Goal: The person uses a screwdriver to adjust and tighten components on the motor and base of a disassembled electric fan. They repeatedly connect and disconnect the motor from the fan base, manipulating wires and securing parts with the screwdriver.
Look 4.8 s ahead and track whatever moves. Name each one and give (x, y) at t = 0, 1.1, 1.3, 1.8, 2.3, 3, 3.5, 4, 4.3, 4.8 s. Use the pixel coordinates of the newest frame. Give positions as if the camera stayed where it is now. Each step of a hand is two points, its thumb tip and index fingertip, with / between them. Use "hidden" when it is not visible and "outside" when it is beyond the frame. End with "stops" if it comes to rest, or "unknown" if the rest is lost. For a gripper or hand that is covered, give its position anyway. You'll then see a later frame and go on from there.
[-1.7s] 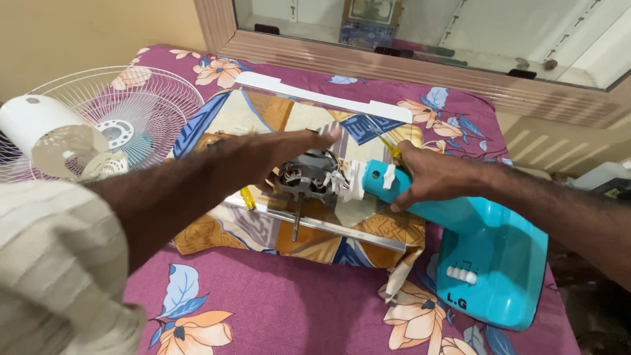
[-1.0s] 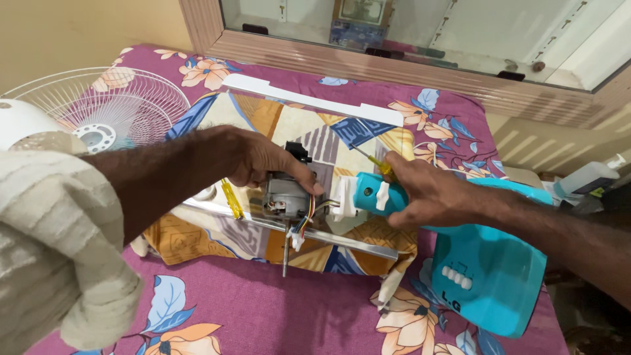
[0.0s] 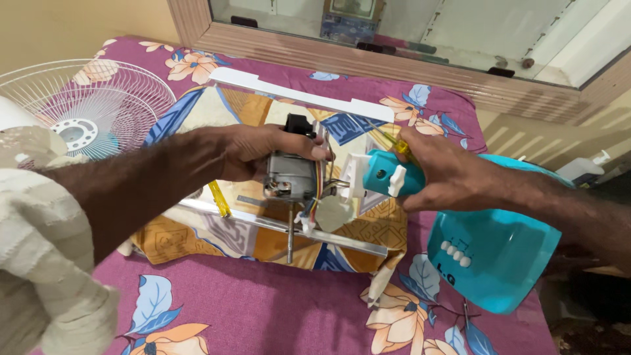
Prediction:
grey metal fan motor: (294, 175) (326, 164) (323, 166) (312, 165) (308, 171) (303, 170) (306, 165) (309, 163) stops
turquoise fan base: (478, 217) (487, 165) (486, 166) (475, 174) (469, 182) (471, 183) (465, 156) (461, 174) (455, 174) (455, 174)
yellow-handled screwdriver: (399, 145) (415, 159) (411, 171) (398, 185) (389, 195) (401, 166) (390, 165) (382, 155) (357, 173) (361, 169)
left hand: (320, 155)/(326, 152) (311, 191)/(347, 178) (310, 188)/(343, 184) (299, 183)/(332, 178) (290, 181)/(328, 180) (272, 186)/(308, 137) (311, 152)/(295, 152) (309, 150)/(303, 145) (305, 147)/(301, 129) (304, 146)/(301, 128)
right hand: (399, 206)/(397, 152) (408, 175)/(416, 153) (406, 179)/(412, 161) (394, 189)/(401, 175) (401, 188)/(387, 170) (402, 206)/(382, 160) (400, 198)/(379, 158) (381, 184)/(381, 150) (330, 200)/(339, 185) (330, 196)/(332, 183)

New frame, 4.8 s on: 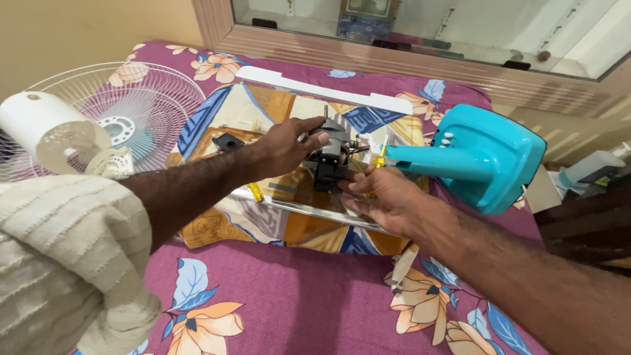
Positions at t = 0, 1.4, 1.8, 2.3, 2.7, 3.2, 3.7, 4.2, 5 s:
grey metal fan motor: (328, 151) (327, 144) (328, 144) (325, 137) (323, 136) (324, 134) (329, 129) stops
yellow-handled screwdriver: (381, 160) (389, 148) (385, 158) (378, 154) (376, 151) (381, 144) (393, 132) stops
left hand: (327, 137)/(322, 121) (326, 167)/(314, 161) (326, 166)/(316, 165) (324, 146)/(314, 151) (321, 147)/(314, 154) (322, 142)/(316, 149) (332, 128)/(320, 135) (332, 129)/(319, 138) (340, 152)/(318, 146)
right hand: (351, 186)/(352, 174) (355, 158)/(351, 166) (351, 171)/(346, 174) (351, 171)/(346, 161) (348, 164)/(341, 159) (347, 147)/(340, 152) (354, 135)/(349, 140) stops

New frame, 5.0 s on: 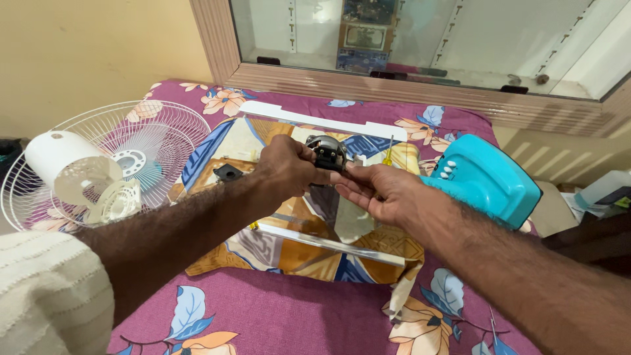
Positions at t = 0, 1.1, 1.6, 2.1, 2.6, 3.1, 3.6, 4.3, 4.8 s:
grey metal fan motor: (324, 156) (320, 163) (320, 163) (318, 171) stops
yellow-handled screwdriver: (387, 161) (381, 168) (382, 171) (393, 181) (390, 184) (387, 189) (387, 201) (383, 211) (383, 224)
left hand: (335, 179)/(314, 174) (325, 194)/(310, 185) (324, 196)/(310, 186) (318, 206)/(305, 197) (291, 195)/(290, 183) (296, 205)/(285, 199) (288, 242)/(282, 201) (278, 294)/(290, 224) (291, 333)/(289, 280)
right hand: (351, 166)/(346, 169) (346, 182)/(340, 184) (346, 189)/(343, 185) (356, 185)/(352, 187) (355, 194)/(351, 195) (352, 205)/(352, 201) (353, 216)/(349, 217) (353, 231)/(349, 233) (355, 239)/(352, 241)

